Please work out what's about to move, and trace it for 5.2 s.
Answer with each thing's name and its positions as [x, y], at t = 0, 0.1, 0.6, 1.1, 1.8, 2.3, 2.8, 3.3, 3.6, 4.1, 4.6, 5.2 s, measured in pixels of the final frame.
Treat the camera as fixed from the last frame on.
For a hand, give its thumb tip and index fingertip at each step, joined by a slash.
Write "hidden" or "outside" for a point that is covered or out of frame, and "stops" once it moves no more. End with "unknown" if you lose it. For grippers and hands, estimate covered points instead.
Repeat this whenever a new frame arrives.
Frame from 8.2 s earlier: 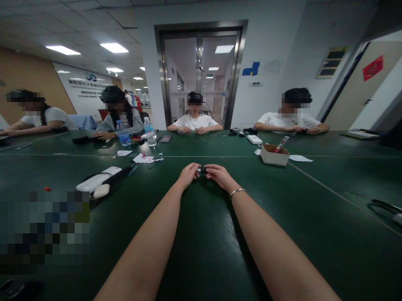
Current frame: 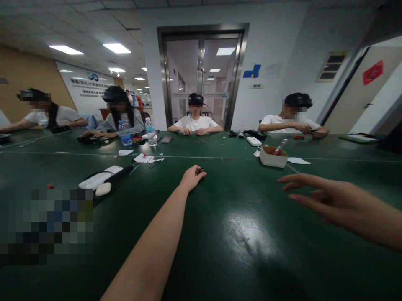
left hand: [208, 173]/[205, 172] [208, 174]/[206, 172] [201, 165]/[200, 165] [201, 170]/[200, 168] [200, 168]/[200, 168] [199, 168]/[200, 169] [198, 166]/[199, 170] [197, 164]/[197, 172] [196, 164]/[197, 172] [195, 164]/[197, 173] [200, 166]/[200, 168] [198, 165]/[199, 167]
right hand: [289, 196]/[285, 186] [251, 192]/[247, 185] [200, 170]/[199, 169] [207, 169]/[205, 166] stops

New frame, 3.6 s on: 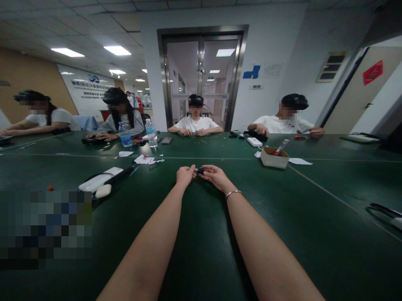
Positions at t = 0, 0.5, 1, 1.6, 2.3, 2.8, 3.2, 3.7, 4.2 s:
left hand: [197, 166]/[198, 173] [195, 165]/[197, 175] [201, 167]/[200, 169] [198, 167]/[200, 168] [200, 169]/[201, 168] [199, 167]/[200, 167] [200, 169]/[201, 167] stops

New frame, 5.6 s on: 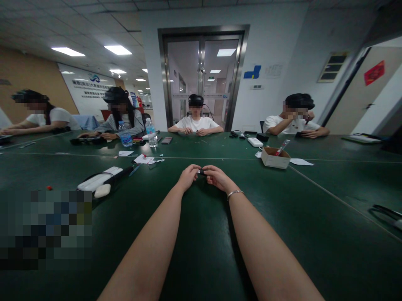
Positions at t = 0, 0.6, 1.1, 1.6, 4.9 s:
left hand: [200, 168]/[203, 169] [200, 168]/[203, 169] [200, 168]/[202, 169] [200, 169]/[202, 168] [148, 193]/[154, 181]

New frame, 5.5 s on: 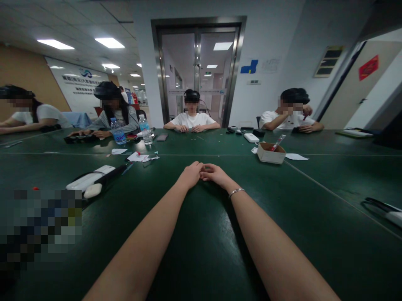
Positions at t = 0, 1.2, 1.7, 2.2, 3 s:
left hand: [204, 173]/[208, 170] [198, 165]/[200, 166] [201, 170]/[201, 167] stops

